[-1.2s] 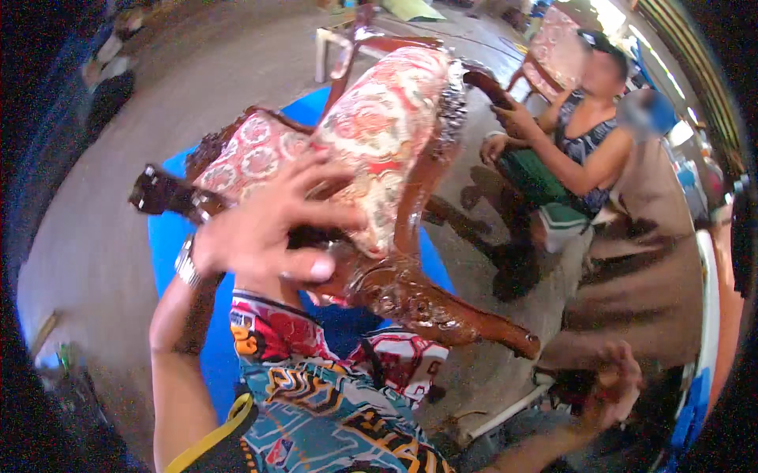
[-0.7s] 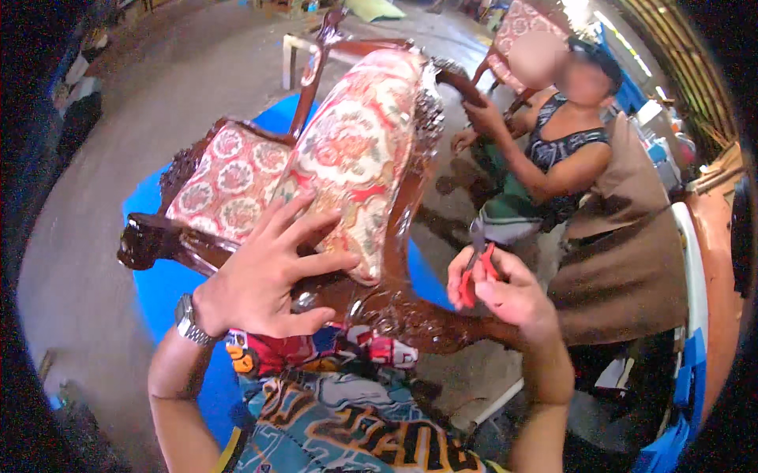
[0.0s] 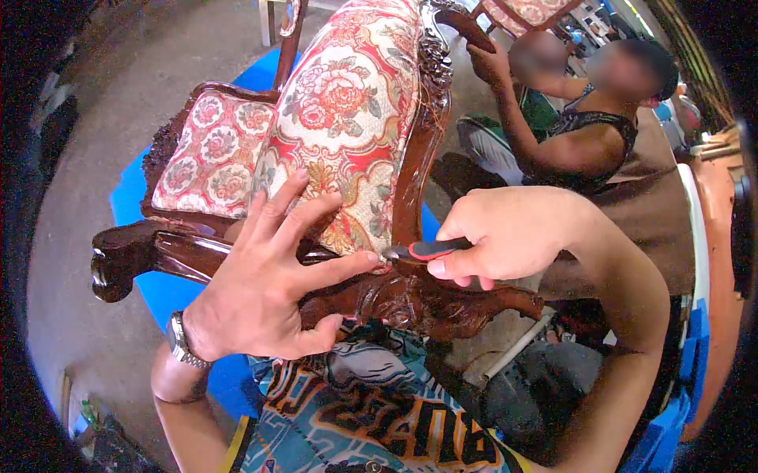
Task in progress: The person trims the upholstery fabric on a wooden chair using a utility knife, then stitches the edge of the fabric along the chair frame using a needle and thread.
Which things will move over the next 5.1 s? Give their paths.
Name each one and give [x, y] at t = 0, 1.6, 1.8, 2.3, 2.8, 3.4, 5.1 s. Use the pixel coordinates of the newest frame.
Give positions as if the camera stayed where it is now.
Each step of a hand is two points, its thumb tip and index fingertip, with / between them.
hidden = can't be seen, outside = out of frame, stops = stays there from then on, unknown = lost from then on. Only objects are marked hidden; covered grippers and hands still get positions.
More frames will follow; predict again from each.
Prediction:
right hand: [434, 276]/[470, 278] [417, 265]/[437, 247] [421, 263]/[438, 245] [416, 272]/[436, 257] [445, 272]/[448, 249] [416, 273]/[431, 254] [673, 319]/[677, 319]

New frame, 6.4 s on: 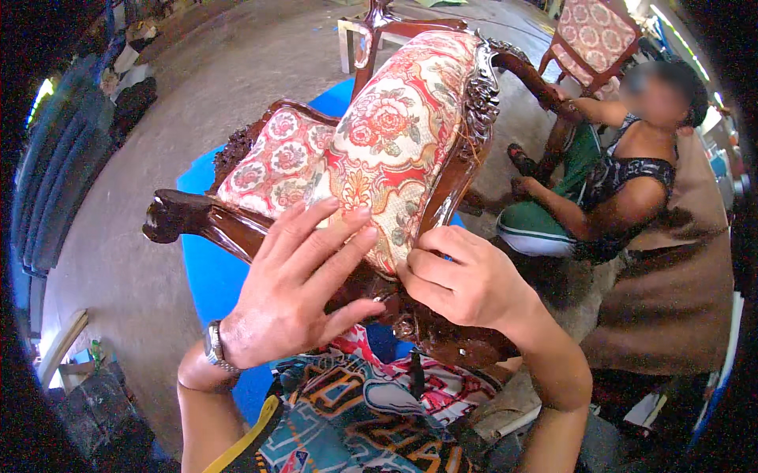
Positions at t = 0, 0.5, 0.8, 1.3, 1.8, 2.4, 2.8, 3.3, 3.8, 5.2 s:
needle with tan thread: [465, 142] [447, 108] [438, 94] [473, 115] [409, 237] [406, 238] [405, 234] [402, 239] [389, 242] [578, 421]
left hand: [365, 300]/[375, 242] [360, 322]/[397, 274] [362, 358]/[388, 276] [350, 332]/[384, 273] [337, 334]/[376, 271] [342, 327]/[375, 272] [341, 327]/[376, 270] [343, 325]/[377, 269] [348, 324]/[377, 271] [353, 315]/[383, 273]
right hand: [418, 295]/[414, 283] [438, 255]/[431, 230] [444, 90]/[449, 84] [479, 124]/[473, 123] [414, 243]/[417, 238] [413, 242]/[420, 243] [413, 237]/[418, 240] [406, 243]/[411, 243] [405, 254]/[407, 245] [643, 426]/[625, 429]

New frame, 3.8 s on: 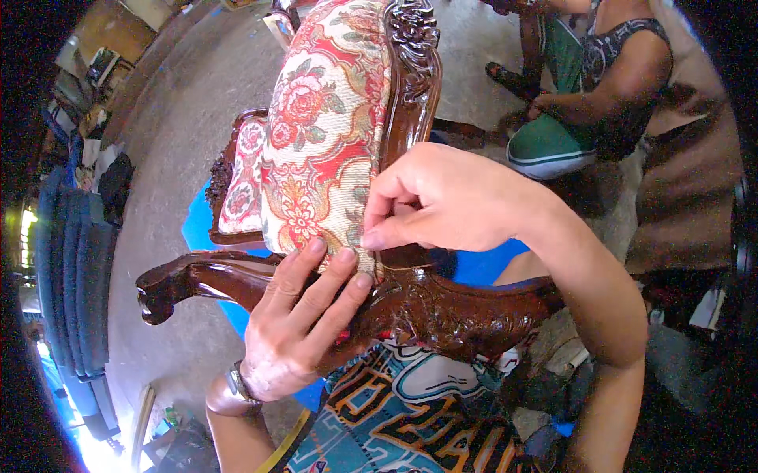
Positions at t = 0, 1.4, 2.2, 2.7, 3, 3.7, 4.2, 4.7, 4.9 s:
needle with tan thread: [364, 241] [636, 371] [681, 410] [390, 246] [381, 241] [380, 242] [383, 250] [379, 240] [381, 246]
right hand: [387, 249]/[387, 236] [702, 368]/[684, 376] unknown

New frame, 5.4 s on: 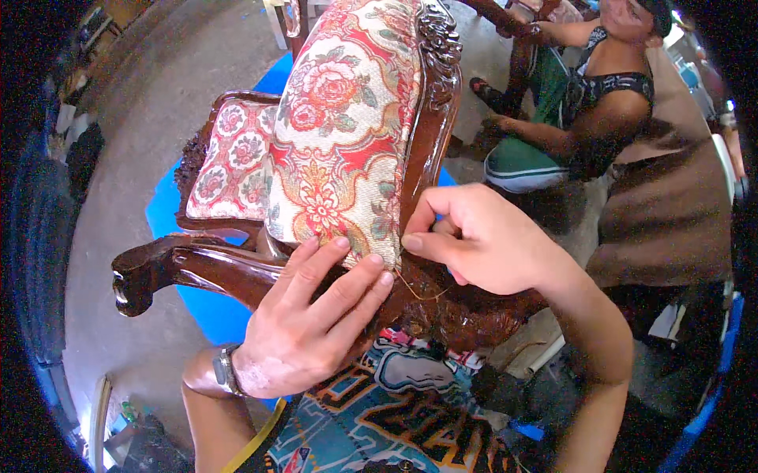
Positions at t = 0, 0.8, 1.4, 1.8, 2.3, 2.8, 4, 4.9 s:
needle with tan thread: [402, 241] [411, 245] [411, 231] [400, 236] [391, 236] [386, 217] [392, 268] [382, 278]
left hand: [359, 333]/[382, 281] [352, 335]/[381, 283] [360, 337]/[387, 282] [367, 338]/[381, 283] [363, 312]/[388, 283] [378, 312]/[393, 293] [363, 289]/[361, 291] [371, 292]/[362, 293]
right hand: [413, 259]/[419, 251] [421, 233]/[429, 242] [417, 216]/[431, 223] [403, 227]/[421, 233] [396, 234]/[415, 237] [399, 208]/[402, 203] [427, 237]/[436, 223] [397, 319]/[395, 290]

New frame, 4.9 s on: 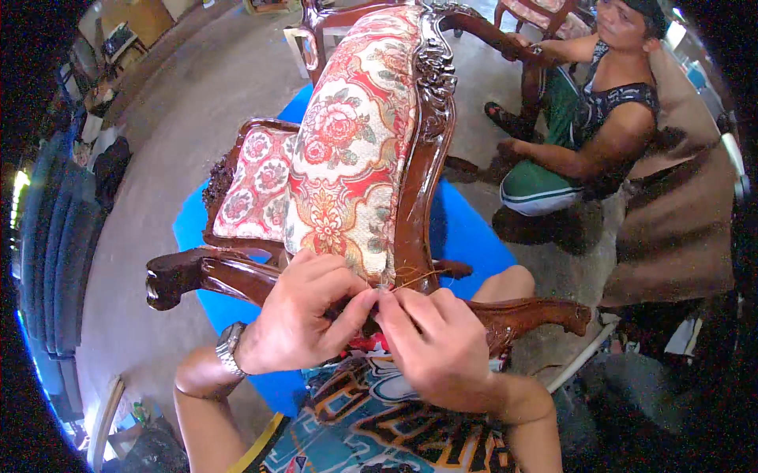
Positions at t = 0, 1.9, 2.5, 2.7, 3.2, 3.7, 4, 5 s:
needle with tan thread: [381, 291] hidden [652, 454] [653, 380] [636, 412] [638, 405] stops
left hand: [369, 301]/[360, 301] [385, 363]/[427, 310] [391, 402]/[370, 390] [406, 402]/[392, 388] [332, 291]/[344, 259] [359, 289]/[366, 271] [356, 284]/[361, 269] [352, 290]/[372, 267]

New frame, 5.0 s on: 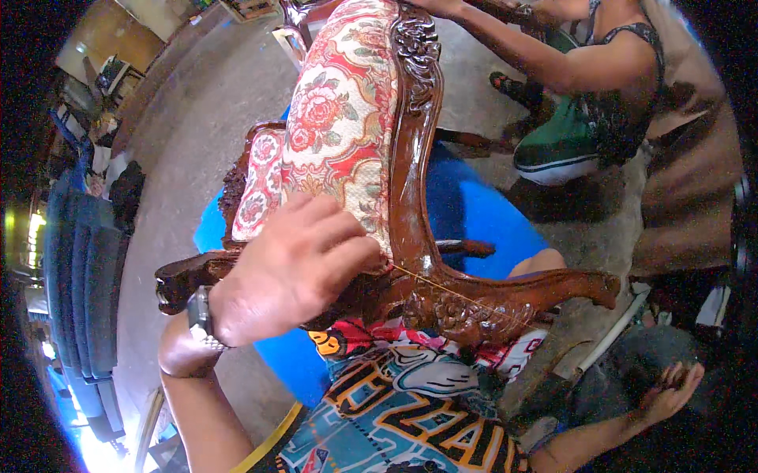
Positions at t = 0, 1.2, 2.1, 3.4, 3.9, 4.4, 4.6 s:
needle with tan thread: [668, 378] [503, 256] [395, 246] [387, 265] [368, 265] [378, 269] [369, 283]
left hand: [349, 280]/[366, 254] [350, 325]/[377, 275] [345, 327]/[371, 278] [353, 297]/[367, 270] [373, 300]/[372, 275] [359, 294]/[362, 266] [359, 298]/[339, 290]
right hand: [688, 377]/[697, 365] [519, 266]/[525, 259] [408, 248]/[422, 251] [396, 257]/[399, 237] [377, 264]/[388, 253] [381, 254]/[382, 235] [427, 206]/[436, 180]

